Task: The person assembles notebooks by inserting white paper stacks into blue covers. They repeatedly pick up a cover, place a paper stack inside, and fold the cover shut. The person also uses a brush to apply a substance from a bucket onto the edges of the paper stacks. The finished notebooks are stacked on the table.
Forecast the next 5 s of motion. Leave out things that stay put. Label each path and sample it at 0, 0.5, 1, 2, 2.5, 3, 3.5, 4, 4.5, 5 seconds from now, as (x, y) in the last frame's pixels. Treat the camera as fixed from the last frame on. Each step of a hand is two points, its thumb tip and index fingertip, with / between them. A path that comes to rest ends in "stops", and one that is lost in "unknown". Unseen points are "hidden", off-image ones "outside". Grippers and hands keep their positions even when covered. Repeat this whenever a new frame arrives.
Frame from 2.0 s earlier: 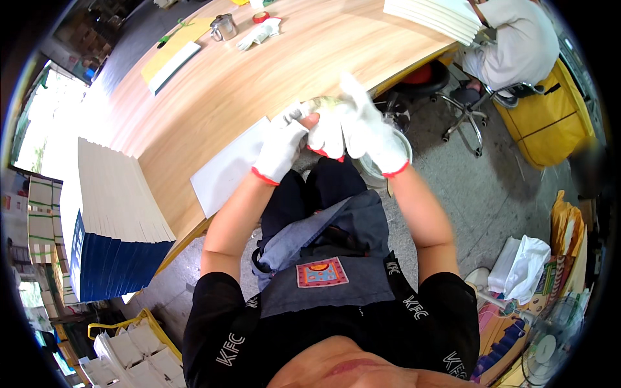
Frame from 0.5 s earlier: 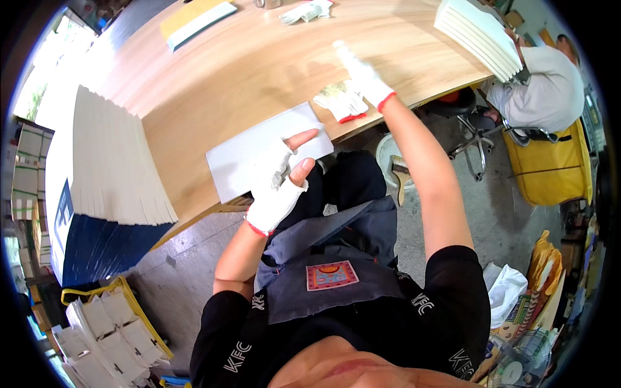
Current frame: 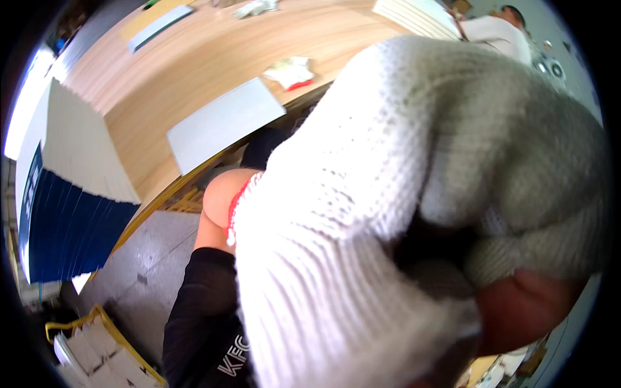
left hand: (424, 198)/(438, 173) (474, 359)/(490, 339) (497, 322)/(483, 309) (495, 284)/(495, 277) (487, 259)/(496, 253) (482, 249)/(496, 236) (476, 251)/(498, 233) (468, 259)/(503, 233) (481, 242)/(510, 223) (488, 249)/(513, 235)
right hand: (418, 133)/(407, 126) (453, 174)/(443, 164) (444, 195)/(435, 186) (417, 192)/(405, 187) (414, 186)/(401, 181) (412, 187)/(399, 182) (410, 189)/(398, 183) (409, 189)/(397, 183) stops

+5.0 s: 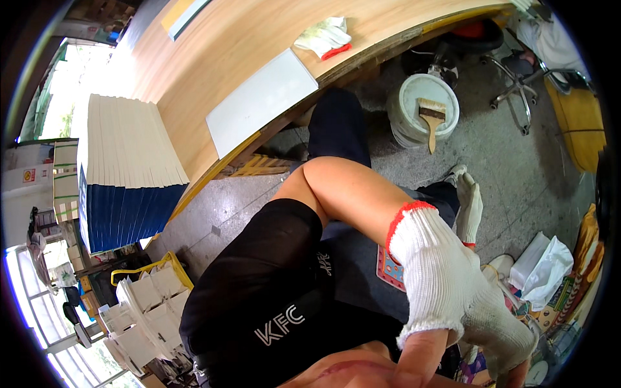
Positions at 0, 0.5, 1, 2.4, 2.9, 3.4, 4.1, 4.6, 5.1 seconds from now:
left hand: outside/(533, 355) (458, 364)/(523, 342) (470, 362)/(518, 343) (399, 166)/(394, 170) (413, 195)/(411, 194) (415, 187)/(418, 190) stops
right hand: (476, 185)/(465, 175) (476, 186)/(464, 176) (474, 184)/(463, 174) (429, 174)/(415, 161) (448, 199)/(440, 185) (450, 203)/(442, 190) (447, 200)/(439, 188) stops

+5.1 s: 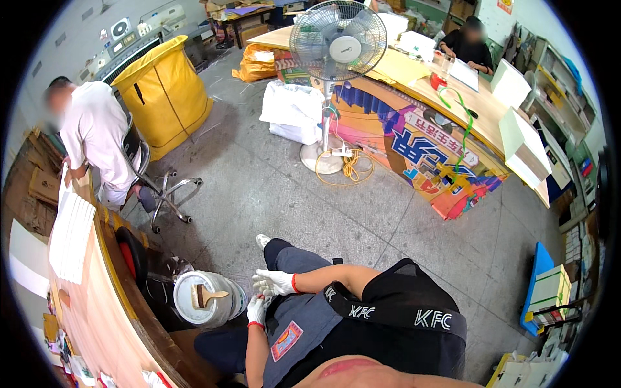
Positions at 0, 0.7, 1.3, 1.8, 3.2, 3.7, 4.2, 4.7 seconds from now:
left hand: (262, 296)/(263, 293) (263, 295)/(264, 292) (263, 295)/(264, 292) (263, 296)/(266, 296) (262, 301)/(264, 300) (260, 309)/(260, 307) (261, 312)/(260, 310) (254, 318)/(252, 315)
right hand: (257, 270)/(252, 279) (258, 271)/(253, 279) (258, 269)/(253, 278) (258, 272)/(253, 281) (252, 278)/(252, 287) (247, 287)/(247, 295) (243, 288)/(239, 301) (244, 295)/(243, 306)

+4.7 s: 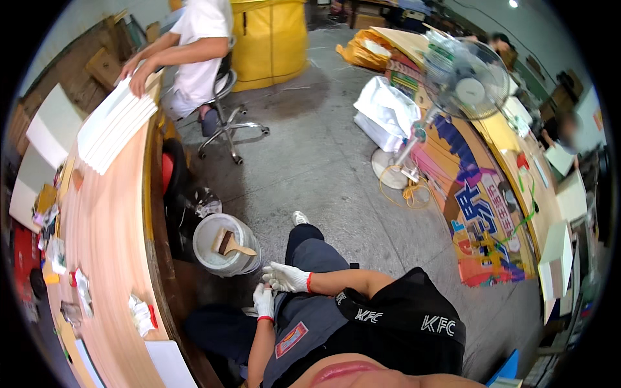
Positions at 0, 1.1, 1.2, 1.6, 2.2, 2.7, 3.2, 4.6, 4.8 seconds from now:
staggered stack of white paper: (116, 126) (116, 126) (124, 149) (118, 156) (121, 214) (121, 239) (108, 232) (120, 253) (120, 253)
wide wooden-handled brush: (229, 243) (229, 243) (229, 243) (229, 243) (229, 243) (229, 243) hidden (223, 241) (218, 219)
left hand: (267, 286)/(265, 282) (108, 174)/(91, 182) (96, 171)/(87, 177) (74, 195)/(82, 184) (70, 258)/(75, 250) (68, 285)/(70, 280) (93, 268)/(96, 263) (236, 262)/(230, 271) (234, 263)/(226, 270)
right hand: (272, 262)/(264, 271) (154, 113)/(164, 96) (154, 105)/(163, 90) (140, 146)/(150, 120) (152, 279)/(149, 225) (159, 270)/(151, 235) (137, 198)/(148, 179) (230, 236)/(230, 235) (238, 211)/(239, 223)

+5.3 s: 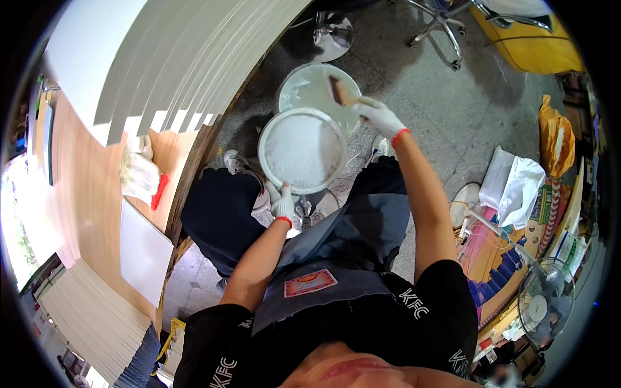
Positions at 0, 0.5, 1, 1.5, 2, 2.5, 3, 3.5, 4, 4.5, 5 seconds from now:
wide wooden-handled brush: (343, 94) (323, 112) (333, 108) (359, 106) (340, 101) (370, 67) (294, 47) outside (252, 51) (271, 85) (182, 187)
round white bucket lid: (302, 150) (282, 154) (274, 152) (282, 145) (289, 144) (317, 103) (335, 111) stops
left hand: (287, 182)/(274, 175) (279, 191)/(269, 191) (279, 187)/(279, 188) (279, 182)/(270, 183) (282, 179)/(265, 178) (300, 134)/(282, 126) unknown
right hand: (355, 108)/(352, 103) (330, 120)/(330, 119) (352, 118)/(347, 114) (387, 126)/(372, 128) (365, 127)/(356, 134) (389, 119)/(380, 93) (317, 93)/(318, 65) (311, 46)/(331, 14) (276, 104)/(283, 74) (283, 121)/(299, 87) (226, 227)/(231, 187)

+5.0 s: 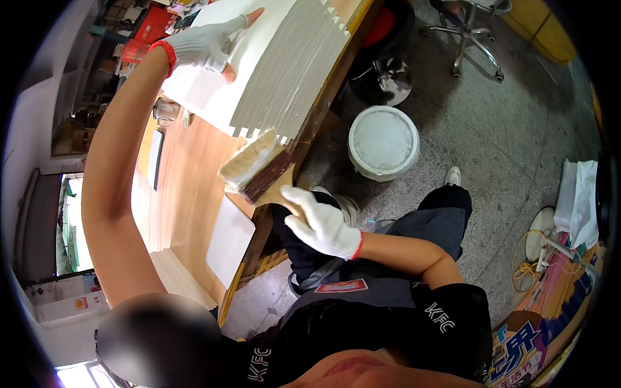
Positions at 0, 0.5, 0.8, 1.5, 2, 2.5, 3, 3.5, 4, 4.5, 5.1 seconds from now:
wide wooden-handled brush: (265, 176) (304, 132) (288, 178) (277, 105) (346, 58) (319, 23) (326, 68) (351, 41) (290, 84) (316, 57) (300, 64)
right hand: (291, 207)/(294, 176) (310, 181)/(319, 150) (305, 209)/(311, 180) (322, 117)/(304, 107) (364, 88)/(363, 66) (350, 65)/(346, 38) (327, 105)/(338, 85) (345, 91)/(353, 70) (286, 140)/(305, 103) (314, 121)/(330, 89) (296, 121)/(313, 85)

